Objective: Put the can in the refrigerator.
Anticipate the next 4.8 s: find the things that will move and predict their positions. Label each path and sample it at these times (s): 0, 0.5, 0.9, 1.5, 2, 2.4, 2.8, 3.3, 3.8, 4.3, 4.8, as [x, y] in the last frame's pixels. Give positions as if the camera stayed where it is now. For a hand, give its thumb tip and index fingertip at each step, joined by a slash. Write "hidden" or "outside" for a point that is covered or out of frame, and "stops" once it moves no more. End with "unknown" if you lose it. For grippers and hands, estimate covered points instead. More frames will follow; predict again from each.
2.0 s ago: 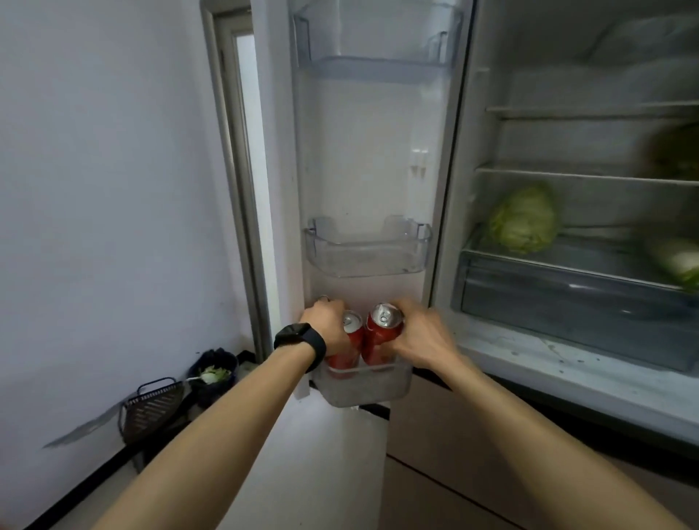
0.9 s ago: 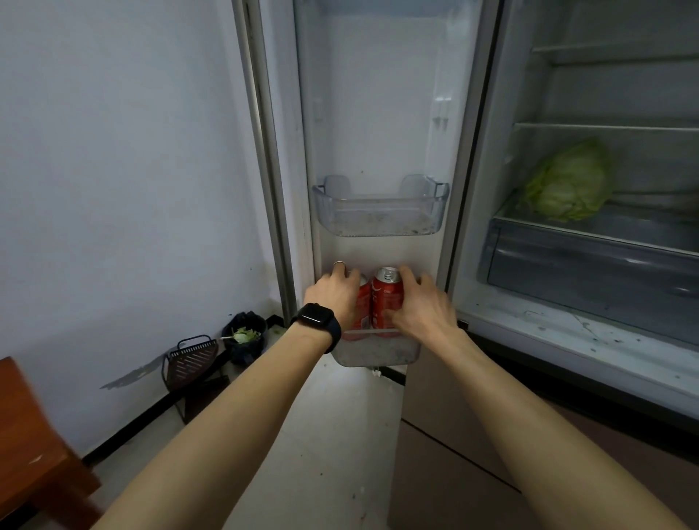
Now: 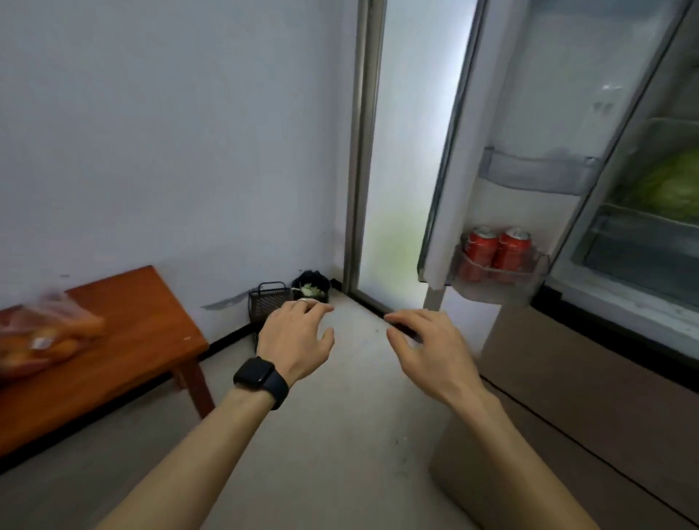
left hand: [333, 326]/[332, 303] outside outside outside outside outside outside outside outside outside outside
right hand: [391, 328]/[384, 315] [48, 493]/[48, 467] outside outside outside outside outside outside outside outside outside

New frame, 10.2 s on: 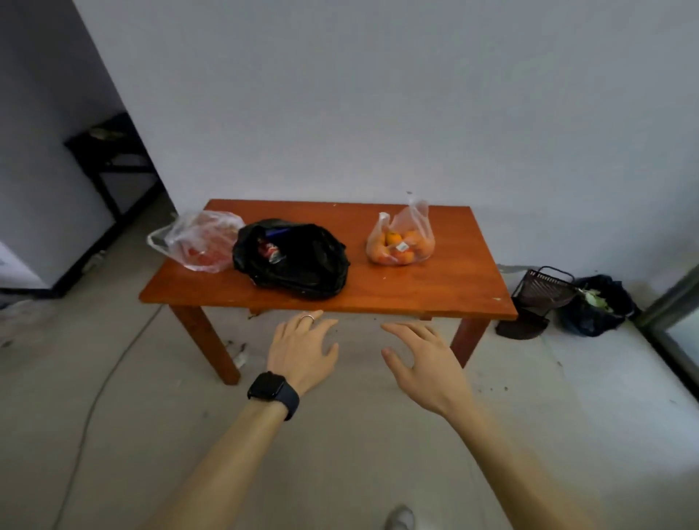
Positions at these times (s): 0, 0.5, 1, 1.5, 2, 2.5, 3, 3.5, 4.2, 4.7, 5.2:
red cola can: [269, 251] [269, 251] [269, 251] [269, 251] [269, 251] [269, 251] [271, 256] [276, 259] [299, 250] [339, 220] [443, 247]
blue Pepsi can: [277, 232] [277, 232] [277, 232] [277, 232] [272, 231] [271, 233] [295, 233] [313, 256] [331, 241] [356, 226] [445, 280]
black plastic bag: [292, 258] [292, 258] [301, 278] [304, 300] [301, 285] [294, 273] [295, 265] stops
left hand: [338, 341]/[335, 317] [272, 290]/[274, 273] [257, 247]/[261, 238] [252, 235]/[260, 222] [246, 240]/[260, 224] [248, 245]/[259, 217] [257, 259]/[262, 234] [265, 254]/[286, 233] [294, 253]/[298, 234] [337, 217]/[345, 199] [435, 249]/[458, 220]
right hand: [385, 347]/[384, 321] [310, 290]/[311, 274] [285, 251]/[290, 242] [279, 226]/[282, 220] [281, 228]/[281, 221] [277, 236]/[273, 223] [284, 231]/[296, 231] [302, 262]/[320, 250] [315, 247]/[337, 235] [341, 227]/[364, 211] [423, 274]/[470, 265]

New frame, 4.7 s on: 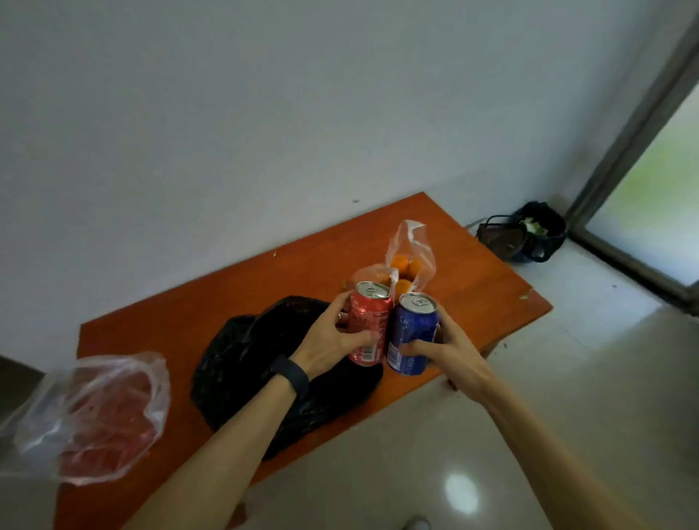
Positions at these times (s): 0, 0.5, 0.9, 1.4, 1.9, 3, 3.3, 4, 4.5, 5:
red cola can: [368, 323] [620, 351] outside hidden hidden hidden hidden hidden hidden hidden
blue Pepsi can: [413, 333] outside hidden hidden hidden hidden hidden hidden hidden hidden
left hand: [383, 337]/[369, 292] [666, 391]/[658, 315] outside unknown
right hand: [397, 351]/[406, 299] [681, 452]/outside unknown

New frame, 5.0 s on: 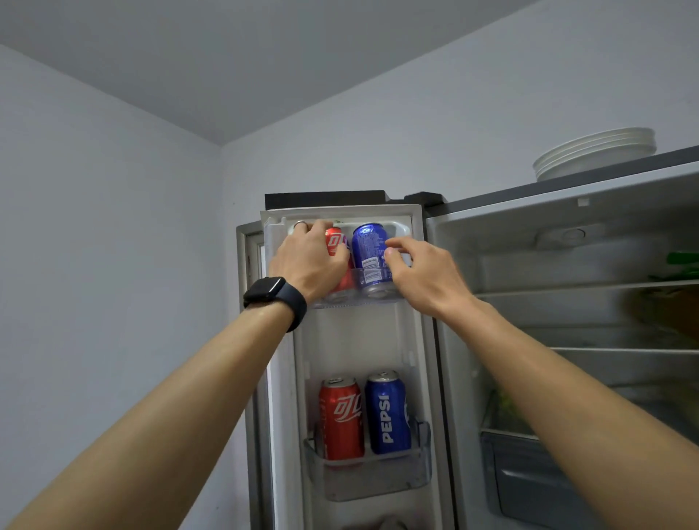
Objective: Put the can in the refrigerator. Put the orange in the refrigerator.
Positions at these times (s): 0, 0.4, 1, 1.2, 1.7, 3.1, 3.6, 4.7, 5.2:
left hand: [344, 238]/[334, 221] [334, 265]/[336, 272] [227, 376]/[238, 339] outside unknown
right hand: [389, 249]/[384, 243] [357, 269]/[357, 275] [288, 361]/[284, 337] outside/[156, 522] unknown

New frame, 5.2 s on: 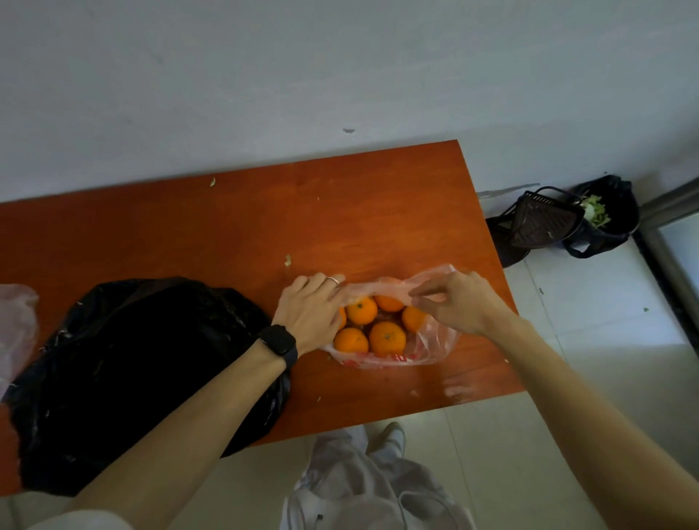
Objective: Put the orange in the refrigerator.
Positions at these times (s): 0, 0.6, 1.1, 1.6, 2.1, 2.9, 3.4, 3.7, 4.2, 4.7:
clear plastic bag of oranges: [384, 321] [358, 331] [358, 331] [358, 331] [358, 331] hidden hidden hidden hidden hidden
small orange: [340, 317] hidden hidden [441, 371] outside hidden hidden hidden hidden hidden
large orange: [387, 338] [384, 352] [378, 360] hidden hidden hidden hidden hidden hidden hidden
left hand: [334, 307]/[345, 286] [354, 362]/[349, 328] [351, 368]/[347, 344] [454, 418]/[439, 348] outside unknown
right hand: [412, 297]/[408, 294] [390, 348]/[391, 317] [383, 359]/[382, 325] [491, 473]/[533, 416] outside unknown

